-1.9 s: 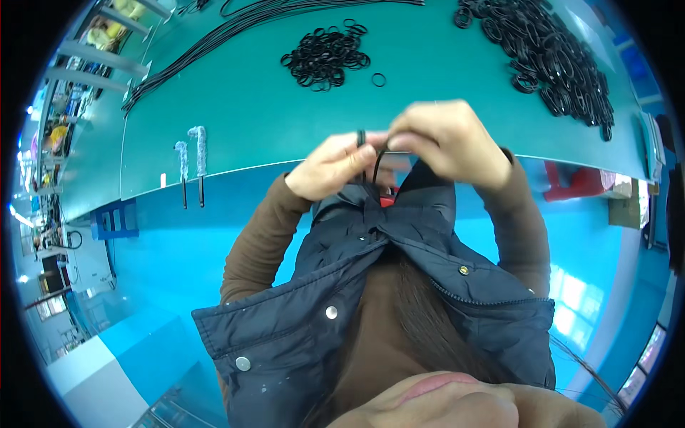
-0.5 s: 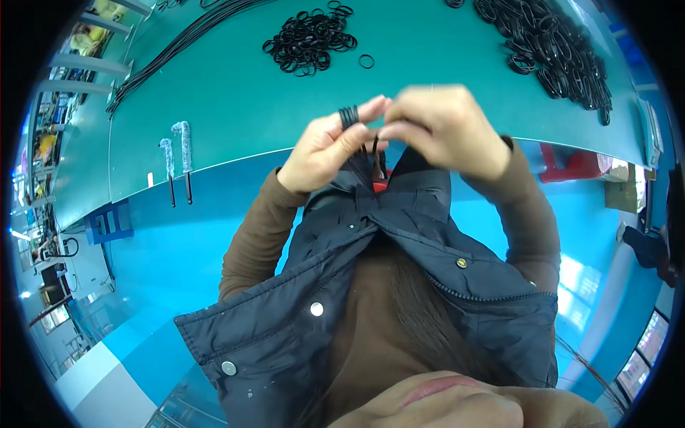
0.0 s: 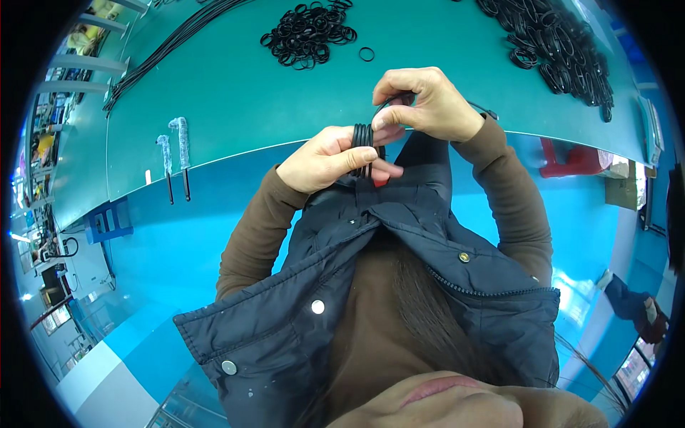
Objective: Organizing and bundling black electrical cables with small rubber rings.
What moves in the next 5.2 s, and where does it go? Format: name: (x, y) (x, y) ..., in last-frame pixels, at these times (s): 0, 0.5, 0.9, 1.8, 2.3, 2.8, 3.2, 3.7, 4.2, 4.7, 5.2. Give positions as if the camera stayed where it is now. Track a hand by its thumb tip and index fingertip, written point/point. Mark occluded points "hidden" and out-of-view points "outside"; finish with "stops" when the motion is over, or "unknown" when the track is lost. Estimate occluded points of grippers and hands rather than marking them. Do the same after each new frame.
black electrical cable: (363, 141) (308, 109) (345, 115) (366, 105) (371, 100) (378, 96) (374, 104) (367, 106) (311, 71) (323, 67) (339, 91)
small black rubber ring: (366, 53) (366, 53) (366, 53) (366, 53) (366, 53) (366, 53) (366, 53) (366, 53) (358, 64) (358, 85) (379, 79)
left hand: (375, 152)/(397, 146) (314, 99)/(347, 71) (356, 121)/(373, 93) (374, 111)/(395, 108) (376, 107)/(386, 95) (373, 110)/(383, 105) (377, 132)/(386, 133) (374, 137)/(382, 138) (329, 86)/(339, 88) (322, 75)/(339, 86) (345, 99)/(352, 114)
right hand: (380, 114)/(380, 105) (395, 144)/(385, 133) (401, 108)/(390, 98) (392, 63)/(337, 83) (354, 99)/(349, 101) (355, 88)/(352, 86) (353, 109)/(348, 101) (346, 123)/(337, 111) (364, 65)/(367, 61) (375, 84)/(370, 91) (408, 110)/(378, 86)

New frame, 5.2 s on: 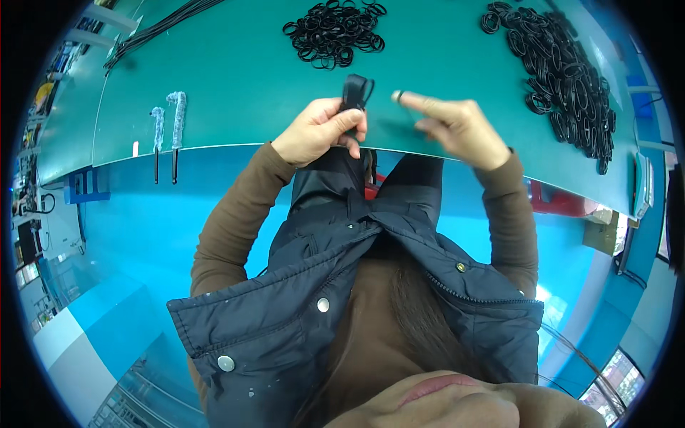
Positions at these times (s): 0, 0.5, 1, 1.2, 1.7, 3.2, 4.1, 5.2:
black electrical cable: (355, 101) (388, 107) (391, 103) (390, 114) (389, 111) hidden hidden hidden
small black rubber ring: (398, 97) (384, 119) hidden hidden hidden hidden hidden hidden
left hand: (360, 111)/(363, 127) (387, 129)/(384, 144) (390, 125)/(395, 132) (377, 122)/(384, 123) (375, 124)/(378, 117) (326, 61)/(333, 50) outside (410, 140)/(417, 179)
right hand: (419, 134)/(397, 104) (407, 117)/(387, 88) (382, 103)/(379, 98) (379, 105)/(380, 105) (377, 100)/(383, 102) (589, 112)/(594, 115) unknown

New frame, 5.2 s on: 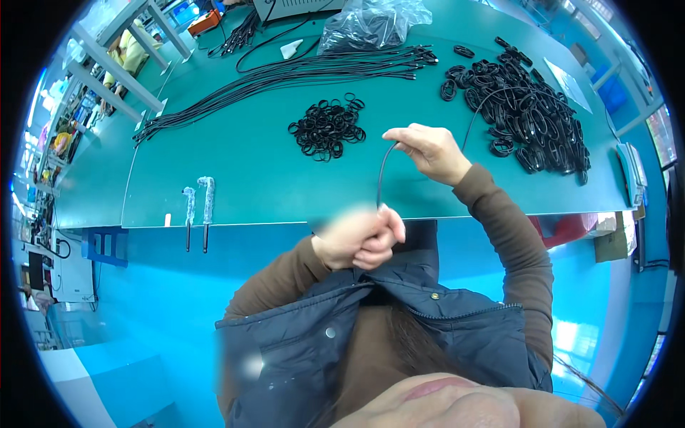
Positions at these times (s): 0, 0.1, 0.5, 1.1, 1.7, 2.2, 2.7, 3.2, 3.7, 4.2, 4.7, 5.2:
black electrical cable: (389, 153) (377, 164) (377, 150) (357, 139) (310, 115) (309, 139) (363, 167) (319, 131) (319, 134) (344, 146) (363, 163) (374, 158)
left hand: (385, 204)/(394, 231) (370, 190)/(390, 217) (354, 117)/(376, 111) (311, 92)/(349, 75) (271, 80)/(317, 47) (282, 106)/(345, 84) (368, 160)/(403, 148) (292, 102)/(325, 78) (305, 108)/(334, 87) (358, 145)/(371, 127) (373, 166)/(385, 171) (386, 178)/(392, 184)
right hand: (399, 149)/(388, 132) (396, 158)/(387, 145) (408, 153)/(410, 147) (405, 171)/(414, 169) (407, 164)/(419, 163) (397, 154)/(399, 155) (395, 130)/(394, 130) (402, 182)/(400, 174) (407, 174)/(395, 157) (396, 157)/(381, 150) (375, 156)/(357, 133) (358, 163)/(347, 160)

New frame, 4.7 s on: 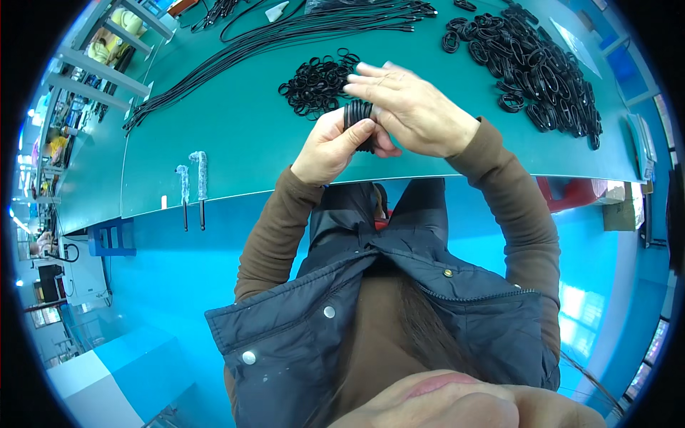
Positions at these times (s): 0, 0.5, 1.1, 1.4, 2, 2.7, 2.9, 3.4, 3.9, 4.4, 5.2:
black electrical cable: (359, 120) (371, 113) (380, 112) (377, 120) (379, 133) (376, 141) (371, 137) (376, 136) (318, 126) (332, 85) (353, 102)
small black rubber ring: hidden hidden hidden hidden hidden hidden hidden hidden (364, 61) (362, 87) (380, 109)
left hand: (371, 122)/(385, 126) (386, 135)/(394, 141) (382, 125)/(379, 126) (384, 126)/(391, 134) (389, 157)/(393, 157) (385, 157)/(390, 151) (382, 155)/(388, 150) (382, 159)/(388, 156) (332, 139)/(337, 135) (344, 94)/(352, 89) (364, 109)/(374, 107)
right hand: (372, 111)/(350, 88) (353, 120)/(342, 118) (356, 109)/(353, 110) (360, 110)/(350, 105) (365, 133)/(342, 117) (385, 134)/(361, 101) (376, 138)/(352, 105) (357, 138)/(337, 117) (365, 60)/(364, 55) (370, 85)/(367, 88) (395, 121)/(374, 106)

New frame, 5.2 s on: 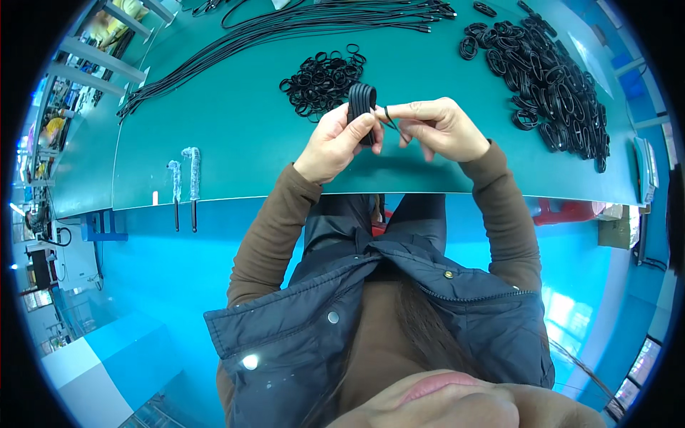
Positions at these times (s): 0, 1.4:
black electrical cable: (362, 108) (383, 116)
left hand: (373, 118)/(384, 115) (385, 141)/(394, 140)
right hand: (406, 133)/(384, 115) (379, 118)/(376, 112)

